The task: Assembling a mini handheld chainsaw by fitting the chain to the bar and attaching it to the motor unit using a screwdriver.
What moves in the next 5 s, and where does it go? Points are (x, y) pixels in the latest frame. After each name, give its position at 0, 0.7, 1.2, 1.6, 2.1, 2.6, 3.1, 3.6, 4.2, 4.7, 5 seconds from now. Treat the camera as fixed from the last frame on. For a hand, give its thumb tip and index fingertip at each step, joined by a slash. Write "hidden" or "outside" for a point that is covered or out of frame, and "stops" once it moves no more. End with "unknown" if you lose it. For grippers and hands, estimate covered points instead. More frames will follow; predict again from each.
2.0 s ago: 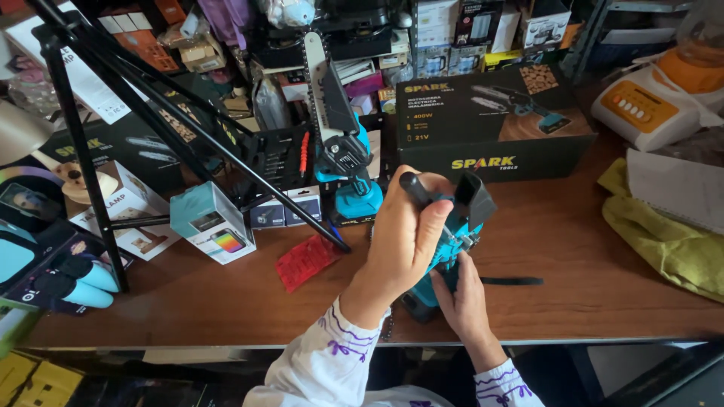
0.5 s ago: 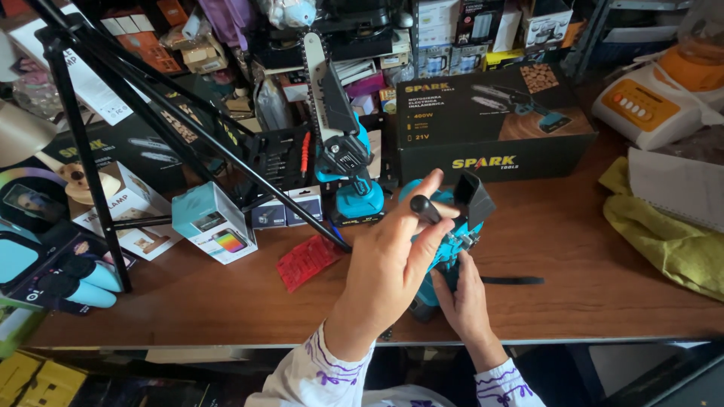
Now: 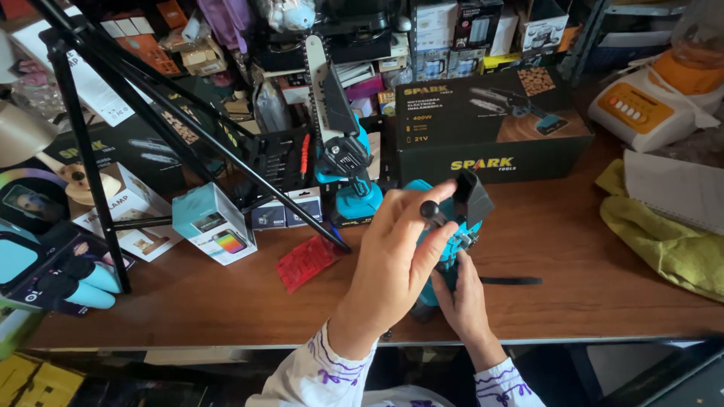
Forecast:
black-handled screwdriver: (441, 222) (438, 215) (438, 219) (437, 219) (420, 226) (420, 215) (414, 214) (431, 210) (436, 218) stops
left hand: (448, 226)/(447, 185) (445, 229)/(435, 205) (444, 230)/(435, 214) (442, 229)/(450, 219) (438, 230)/(433, 227) (426, 228)/(437, 232) (420, 217)/(440, 227) (450, 213)/(427, 179) (446, 226)/(433, 208) (441, 227)/(438, 193) (441, 228)/(433, 183)

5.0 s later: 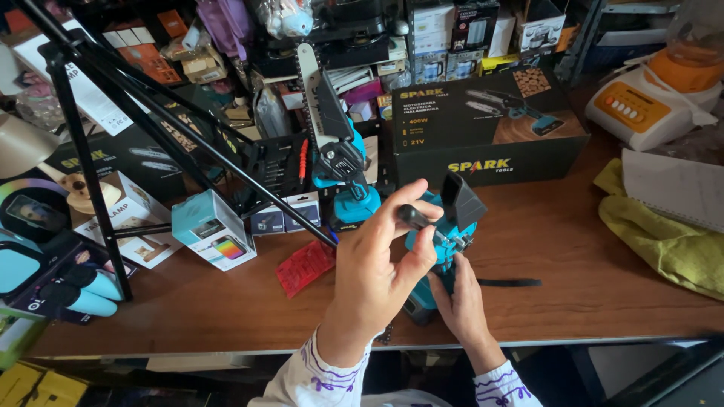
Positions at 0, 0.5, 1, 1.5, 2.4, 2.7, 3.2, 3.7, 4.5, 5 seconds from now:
left hand: (431, 230)/(422, 185) (423, 231)/(423, 214) (431, 216)/(440, 218) (434, 227)/(415, 206) (420, 236)/(413, 206) (421, 233)/(417, 192) (422, 239)/(433, 200) (422, 227)/(423, 206) (428, 228)/(440, 229) (442, 229)/(440, 244)
right hand: (431, 277)/(452, 253) (433, 279)/(454, 251) (431, 278)/(455, 252) (431, 278)/(453, 251) (422, 249)/(483, 195) (422, 250)/(483, 198) (421, 251)/(480, 197) (423, 250)/(480, 197) (418, 248)/(481, 197) (412, 250)/(479, 199)

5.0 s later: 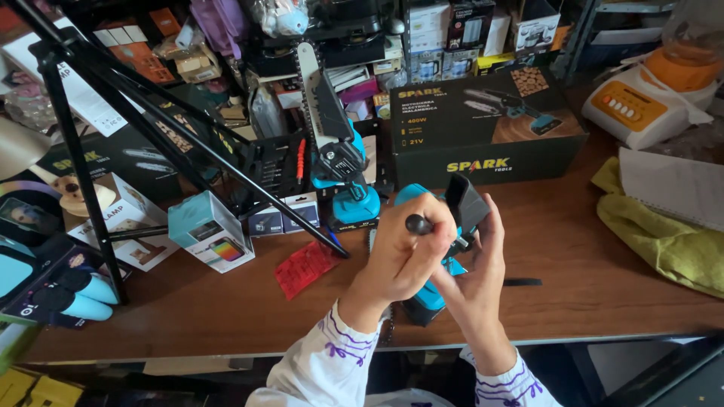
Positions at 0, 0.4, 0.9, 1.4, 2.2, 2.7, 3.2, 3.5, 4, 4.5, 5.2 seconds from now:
black-handled screwdriver: (424, 227) (423, 224) (428, 232) (427, 231) (422, 226) (425, 227) (426, 220) (436, 222) (425, 211) (420, 220) (425, 227)
left hand: (451, 232)/(448, 246) (438, 218)/(447, 201) (448, 235)/(432, 225) (443, 240)/(443, 218) (425, 229)/(433, 200) (427, 234)/(435, 206) (433, 229)/(433, 208) (445, 221)/(455, 224) (437, 221)/(452, 234) (429, 205)/(435, 210) (434, 229)/(421, 195)

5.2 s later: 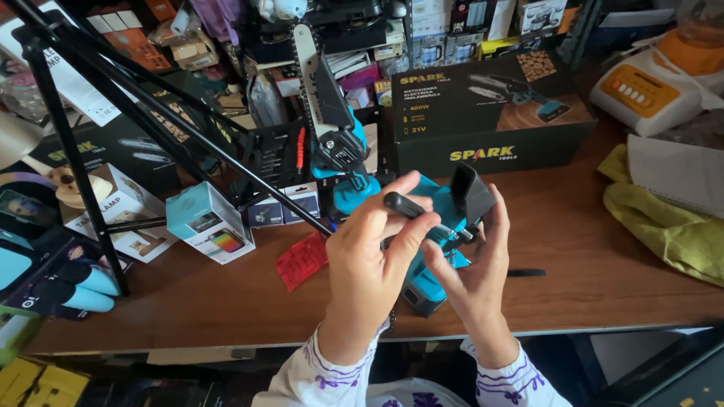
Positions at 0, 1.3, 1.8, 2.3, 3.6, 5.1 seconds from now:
left hand: (431, 218)/(417, 184) (423, 221)/(426, 217) (431, 219)/(417, 174) (429, 227)/(415, 197) (436, 227)/(437, 215) (423, 226)/(419, 214)

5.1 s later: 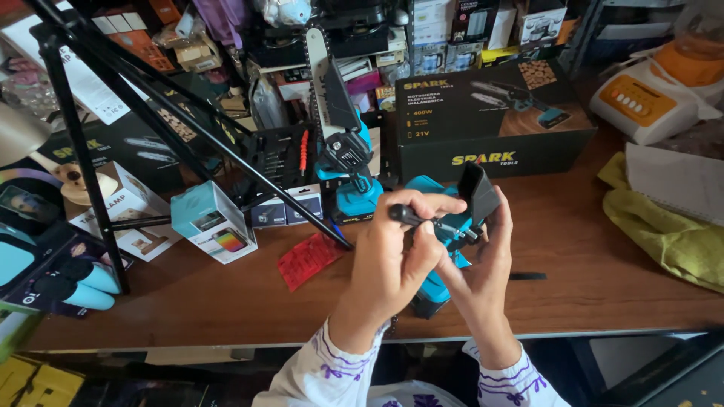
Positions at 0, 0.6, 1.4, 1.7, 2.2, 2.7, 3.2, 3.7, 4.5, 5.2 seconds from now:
black-handled screwdriver: (422, 223) (425, 225) (432, 231) (435, 229) (438, 231) (441, 228) (440, 217) (444, 226) (459, 244) (436, 295)
left hand: (431, 225)/(426, 213) (428, 220)/(433, 216) (451, 232)/(438, 196) (450, 236)/(428, 218) (452, 240)/(441, 206) (445, 240)/(457, 202) (449, 228)/(436, 184) (463, 240)/(428, 209) (454, 252)/(476, 232) (429, 304)/(441, 281)
right hand: (434, 243)/(495, 190) (429, 247)/(496, 197) (437, 250)/(497, 197) (438, 250)/(497, 198) (439, 252)/(497, 198) (437, 248)/(495, 197) (433, 247)/(495, 192) (435, 249)/(494, 195) (435, 255)/(495, 196) (462, 309)/(531, 279)

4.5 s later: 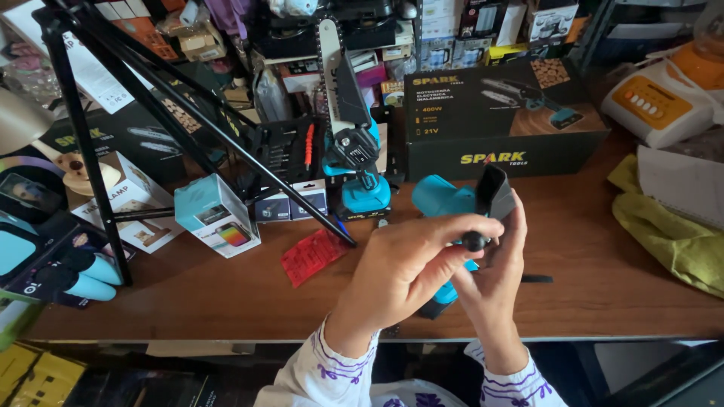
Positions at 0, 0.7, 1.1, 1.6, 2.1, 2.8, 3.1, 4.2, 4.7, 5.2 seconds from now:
black-handled screwdriver: (476, 241) (451, 292) (519, 301) (549, 269) (533, 253) (562, 291) (560, 292) (519, 273) (523, 268) (583, 268)
teal chainsaw motor unit: (462, 232) (454, 224) (454, 224) (448, 232) (442, 230) (453, 237) (457, 236) (471, 235) (470, 234) (465, 230)
left hand: (471, 249)/(494, 228) (443, 301)/(457, 278) (451, 288)/(453, 220) (456, 250)/(459, 191) (452, 246)/(456, 189) (444, 245)/(457, 192) (443, 243)/(457, 193) (464, 246)/(468, 190) (475, 253)/(464, 180) (495, 252)/(462, 169)
right hand: (446, 251)/(508, 193) (472, 306)/(545, 278) (505, 305)/(519, 310) (489, 242)/(483, 247) (489, 231)/(488, 268) (501, 276)/(525, 310) (496, 281)/(521, 311) (479, 273)/(480, 275) (459, 279)/(489, 276) (592, 277)/(608, 277)

